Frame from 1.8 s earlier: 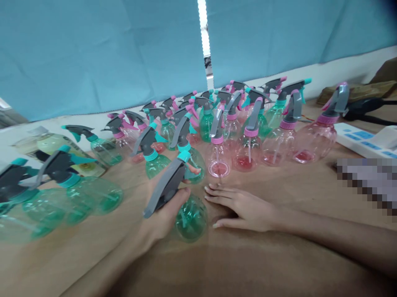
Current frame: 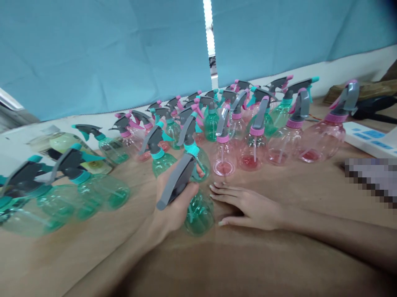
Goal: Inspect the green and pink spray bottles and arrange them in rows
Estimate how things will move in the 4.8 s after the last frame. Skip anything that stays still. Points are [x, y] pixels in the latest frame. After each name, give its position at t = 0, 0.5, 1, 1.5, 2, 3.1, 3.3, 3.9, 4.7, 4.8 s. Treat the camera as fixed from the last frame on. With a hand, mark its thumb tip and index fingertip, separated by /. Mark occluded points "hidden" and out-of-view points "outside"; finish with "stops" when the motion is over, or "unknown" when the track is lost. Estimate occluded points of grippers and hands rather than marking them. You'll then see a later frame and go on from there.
green spray bottle with grey trigger head: [193, 202] [193, 201] [192, 202] [163, 218] [131, 188] [133, 179] [130, 178] [130, 174] stops
green spray bottle with grey trigger head: [161, 159] [161, 159] [161, 159] [161, 159] [161, 159] [164, 171] [163, 170] [162, 196] [196, 223] [196, 221]
left hand: [196, 184]/[201, 179] [196, 178]/[203, 170] [201, 186]/[193, 170] [164, 218]/[155, 204] [129, 187]/[124, 179] [131, 176]/[128, 171] [131, 175]/[130, 170] [155, 213]/[134, 169] [203, 195]/[213, 172] [203, 196]/[212, 174]
right hand: [222, 228]/[210, 195] [222, 229]/[210, 194] [222, 229]/[210, 194] [218, 219]/[211, 201] [172, 187]/[174, 162] [158, 183]/[167, 154] [158, 183]/[166, 153] [157, 218]/[167, 178] [214, 266]/[205, 197] [226, 255]/[213, 196]

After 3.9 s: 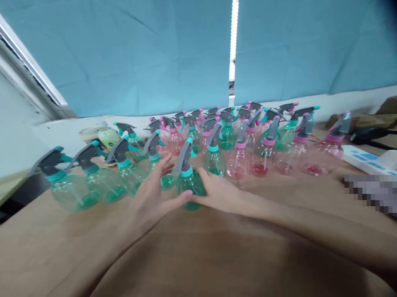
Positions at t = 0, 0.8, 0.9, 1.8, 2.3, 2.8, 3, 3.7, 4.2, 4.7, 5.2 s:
green spray bottle with grey trigger head: [189, 183] [226, 197] [226, 196] [225, 194] stops
left hand: [190, 190]/[174, 156] [230, 179]/[239, 163] [231, 180]/[238, 165] [229, 185]/[236, 173] [229, 184]/[232, 178] [228, 184]/[230, 182] [229, 185]/[232, 178] [230, 185]/[240, 164] [229, 186]/[244, 165] stops
right hand: [186, 199]/[192, 170] [234, 241]/[224, 189] [242, 237]/[229, 190] [252, 227]/[237, 195] [254, 223]/[239, 195] [254, 221]/[239, 195] [254, 221]/[239, 195] [253, 219]/[238, 195] [253, 218]/[238, 195] unknown

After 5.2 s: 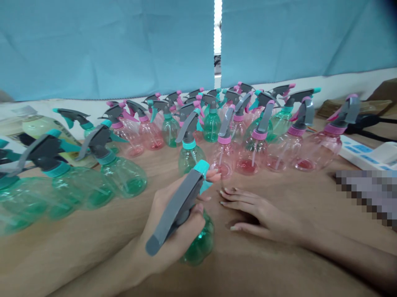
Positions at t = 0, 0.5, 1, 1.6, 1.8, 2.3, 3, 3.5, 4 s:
left hand: [201, 206]/[220, 179] [199, 207]/[211, 201] [201, 207]/[217, 181] [201, 208]/[219, 181] [200, 211]/[217, 182] [200, 213]/[218, 183] [200, 212]/[221, 187] [202, 207]/[217, 185] [199, 205]/[216, 192]

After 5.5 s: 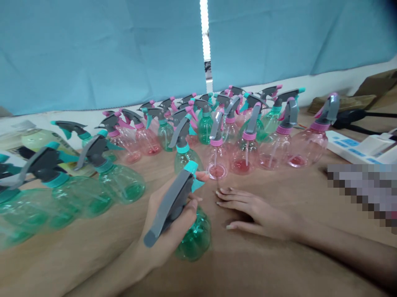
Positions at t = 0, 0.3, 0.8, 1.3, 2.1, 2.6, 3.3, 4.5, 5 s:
left hand: [198, 199]/[208, 176] [196, 201]/[206, 181] [198, 204]/[207, 180] [198, 203]/[207, 180] [197, 205]/[206, 185] [192, 202]/[201, 185] [193, 202]/[192, 205] unknown

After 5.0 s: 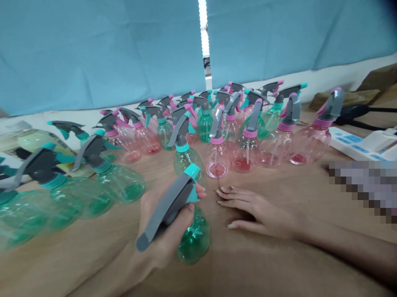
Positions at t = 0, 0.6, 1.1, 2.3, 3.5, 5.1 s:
green spray bottle with grey trigger head: [186, 226] [176, 221] [170, 217] [150, 169] stops
green spray bottle with grey trigger head: [185, 154] [185, 154] [185, 154] [170, 176] [181, 223] [195, 229]
right hand: [233, 229]/[217, 203] [224, 244]/[212, 201] [153, 250]/[164, 196] [171, 181]/[177, 168] [173, 232]/[190, 195] [233, 223]/[222, 190]

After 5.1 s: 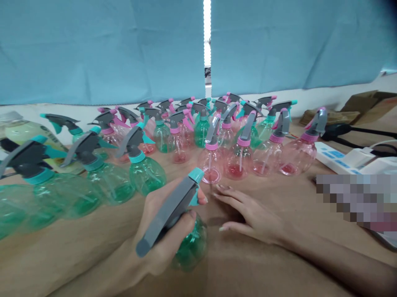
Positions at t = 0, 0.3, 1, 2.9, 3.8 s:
left hand: [194, 213]/[203, 206] [195, 205]/[196, 206] [196, 205]/[201, 185] [194, 201]/[197, 200] [198, 199]/[201, 187]

